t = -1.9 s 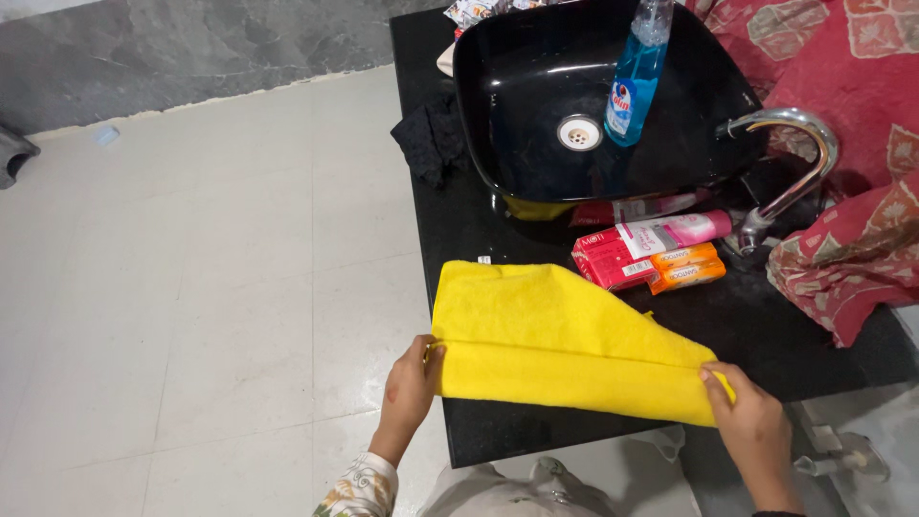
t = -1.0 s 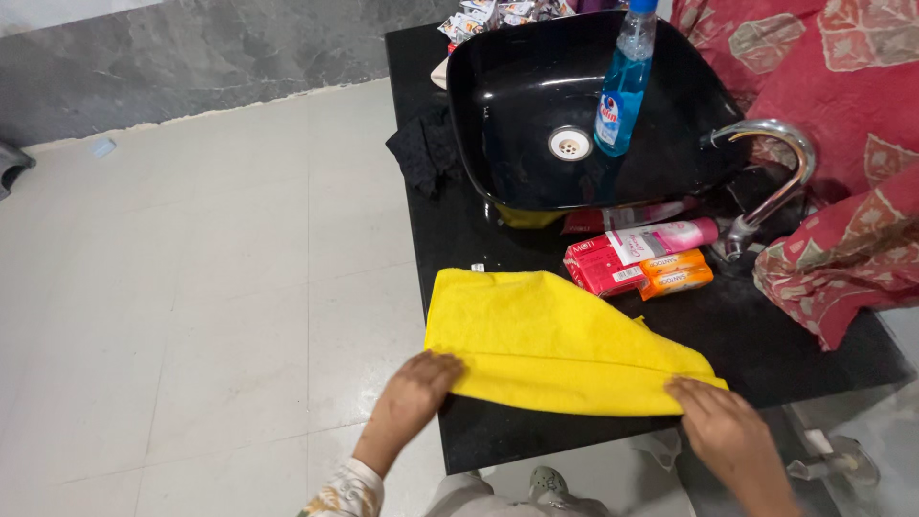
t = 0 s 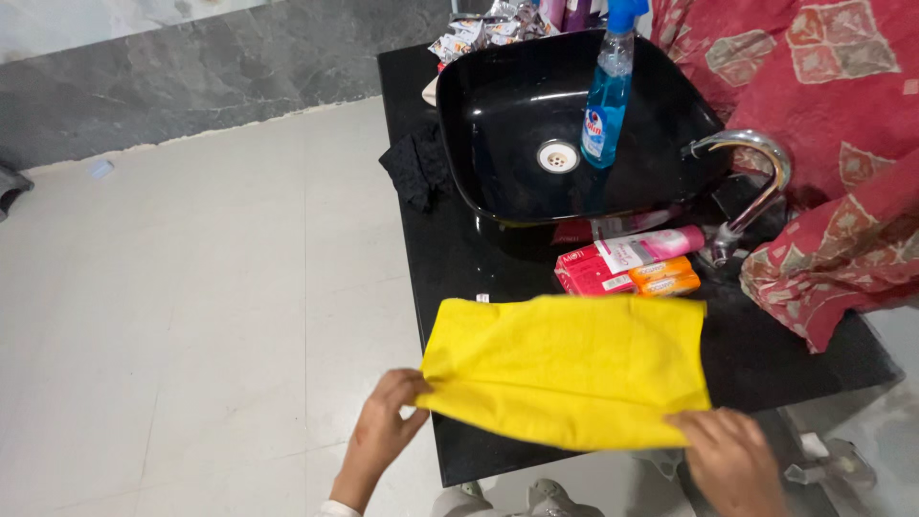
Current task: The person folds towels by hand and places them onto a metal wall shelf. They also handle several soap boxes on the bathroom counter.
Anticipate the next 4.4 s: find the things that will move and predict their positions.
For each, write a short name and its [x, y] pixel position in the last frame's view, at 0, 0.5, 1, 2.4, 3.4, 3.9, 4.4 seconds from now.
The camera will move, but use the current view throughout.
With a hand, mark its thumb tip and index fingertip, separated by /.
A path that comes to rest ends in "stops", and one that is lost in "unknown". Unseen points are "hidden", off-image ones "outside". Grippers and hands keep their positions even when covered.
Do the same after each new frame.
left hand: [424, 410]/[425, 388] [419, 400]/[417, 385] [447, 313]/[438, 305] [521, 371]/[503, 324] [472, 311]/[470, 303] [452, 319]/[462, 301] [569, 375]/[560, 331]
right hand: [693, 441]/[670, 412] [697, 416]/[694, 395] [694, 397]/[735, 361] [623, 359]/[653, 330] [623, 370]/[649, 332] stops

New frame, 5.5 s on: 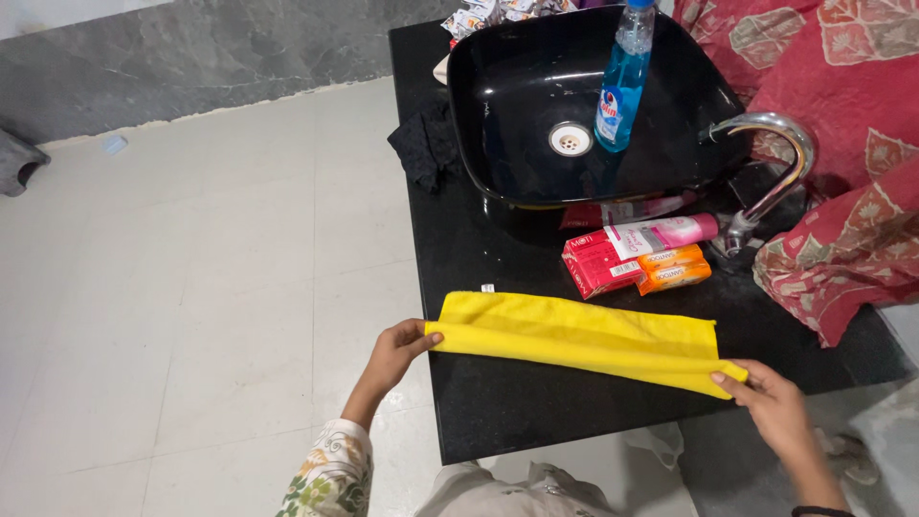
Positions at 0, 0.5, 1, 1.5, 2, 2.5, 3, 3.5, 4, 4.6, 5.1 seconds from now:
yellow towel: [582, 340] [566, 342] [551, 330] [541, 329] [570, 342] [579, 337] [572, 330] [564, 327] [565, 333] [515, 336] [323, 340]
left hand: [438, 336]/[439, 331] [439, 341]/[425, 332] [413, 340]/[402, 337] [529, 367]/[522, 319] [426, 363]/[430, 334] [443, 348]/[432, 354] [435, 354]/[411, 338] [427, 347]/[400, 338] [476, 364]/[487, 318] [397, 386]/[396, 353] [216, 447]/[192, 405]
right hand: [719, 377]/[720, 365] [691, 346]/[692, 315] [491, 385]/[526, 320] [604, 362]/[633, 323] [707, 355]/[704, 339] [711, 317]/[722, 319] [507, 354]/[522, 328] [616, 340]/[633, 292] [663, 344]/[656, 296] [613, 327]/[605, 282] [436, 295]/[388, 253]

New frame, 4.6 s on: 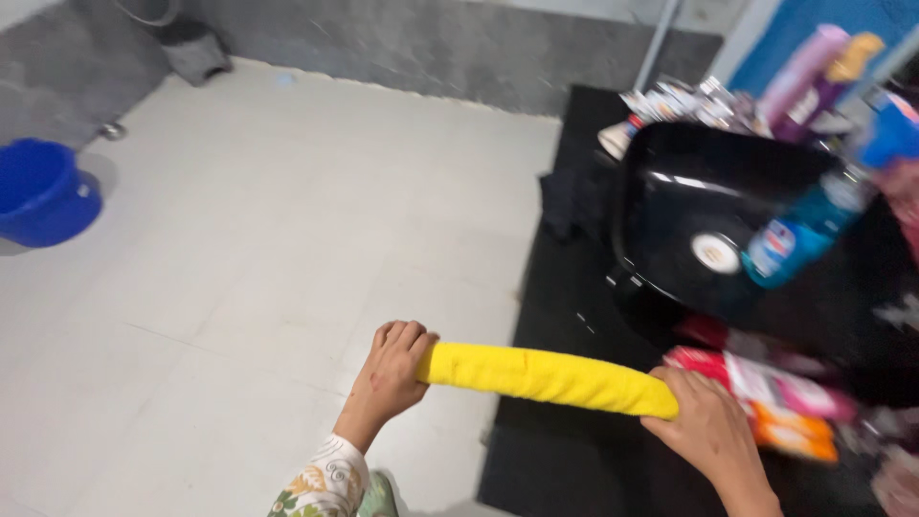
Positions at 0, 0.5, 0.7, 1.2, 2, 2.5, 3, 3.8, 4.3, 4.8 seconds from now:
yellow towel: [546, 376] [367, 294] [354, 286] [307, 100] outside outside outside outside outside outside
left hand: [424, 367]/[436, 337] [266, 339]/[266, 297] [239, 310]/[243, 279] [201, 150]/[206, 108] outside outside outside outside outside outside
right hand: [645, 417]/[656, 370] [493, 305]/[470, 250] [484, 296]/[444, 263] [438, 113]/[416, 92] outside outside outside outside outside outside

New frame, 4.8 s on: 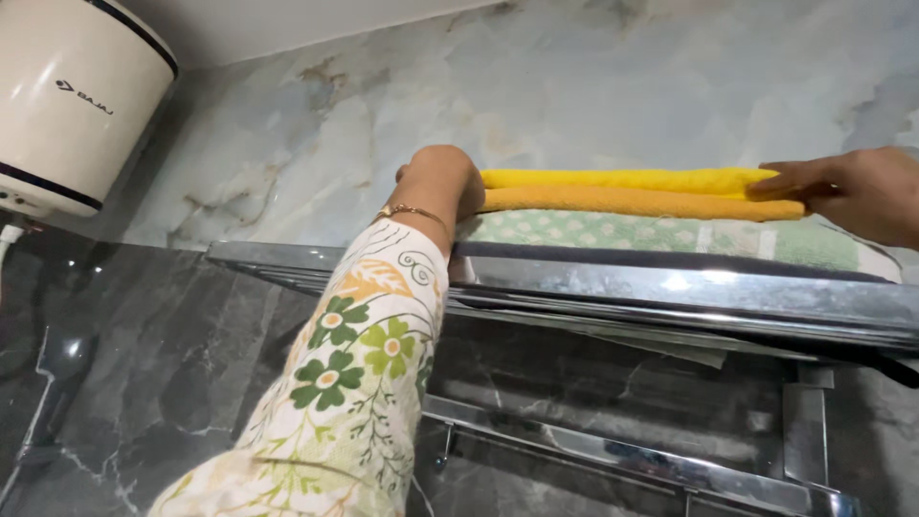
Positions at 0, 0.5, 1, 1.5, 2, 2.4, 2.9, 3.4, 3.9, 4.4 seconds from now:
yellow towel: [625, 180] [655, 178] [647, 182] [655, 141] stops
dark grey towel: [675, 260] [675, 260] [675, 260] [671, 252] [645, 212] [673, 96] [650, 96] [629, 126] [638, 106] [638, 106]
left hand: [462, 218]/[465, 201] [463, 217]/[461, 194] [447, 237]/[452, 215] [541, 248]/[550, 234] [497, 210]/[498, 180] [490, 117]/[527, 110] [504, 156]/[523, 116] [484, 174]/[488, 152] [483, 170]/[498, 110] [478, 177]/[502, 105]
right hand: [797, 203]/[764, 190] [829, 180]/[793, 167] [804, 210]/[779, 181] [758, 257]/[738, 235] [785, 233]/[759, 212] [787, 118]/[773, 73] [752, 111]/[759, 70] [769, 126]/[765, 123] [755, 156]/[758, 117] [761, 173]/[787, 113]

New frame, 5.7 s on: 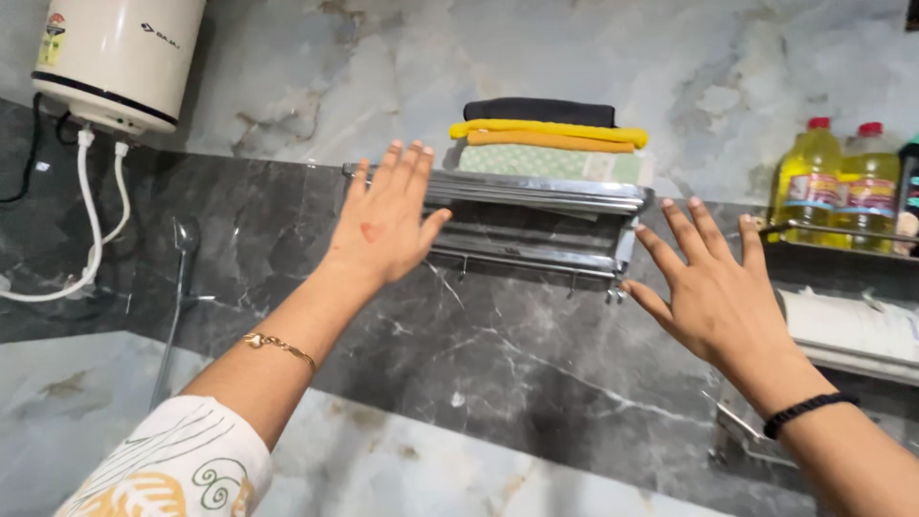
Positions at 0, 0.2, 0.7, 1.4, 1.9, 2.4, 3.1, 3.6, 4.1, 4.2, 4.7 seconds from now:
yellow towel: [549, 131] [549, 131] [549, 131] [549, 131] [549, 131] [582, 125] [582, 127] [562, 146] stops
dark grey towel: [540, 112] [540, 112] [540, 112] [540, 112] [540, 112] [574, 116] stops
left hand: [443, 213]/[421, 150] [416, 251]/[395, 178] [259, 235]/[209, 236] [431, 116]/[407, 77] [498, 115]/[507, 99] [514, 122]/[525, 93] [515, 131]/[525, 112] [505, 86]/[499, 81] [496, 149]/[492, 126] [492, 153]/[491, 129] [378, 165]/[367, 140]
right hand: [628, 287]/[643, 224] [683, 319]/[704, 246] [830, 321]/[879, 249] [632, 184]/[665, 145] [667, 120]/[694, 90] [635, 103]/[643, 72] [653, 124]/[657, 110] [675, 140]/[698, 116] [635, 186]/[661, 143] [635, 188]/[659, 145] [681, 210]/[712, 154]

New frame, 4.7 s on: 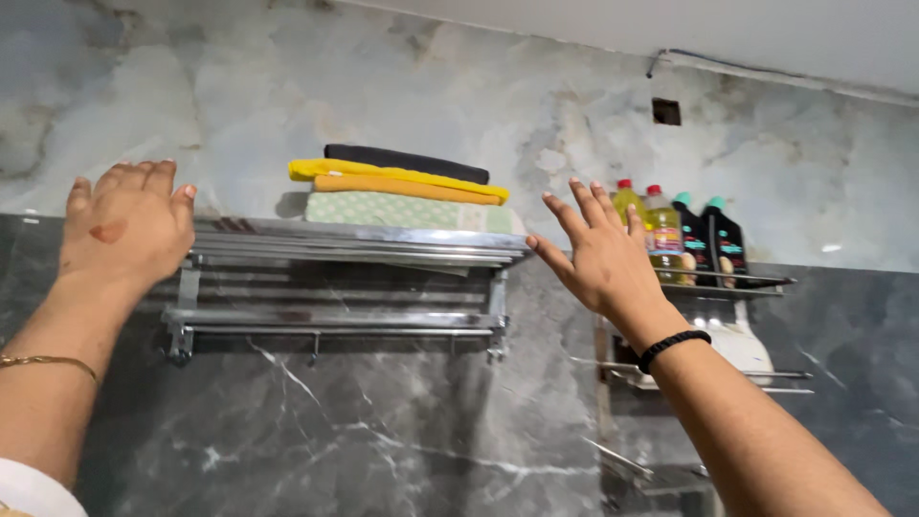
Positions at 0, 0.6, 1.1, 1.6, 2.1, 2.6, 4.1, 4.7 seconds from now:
left hand: [185, 194]/[166, 162] [209, 226]/[159, 176] outside/[26, 81] unknown
right hand: [533, 243]/[548, 195] [755, 339]/[750, 230] unknown

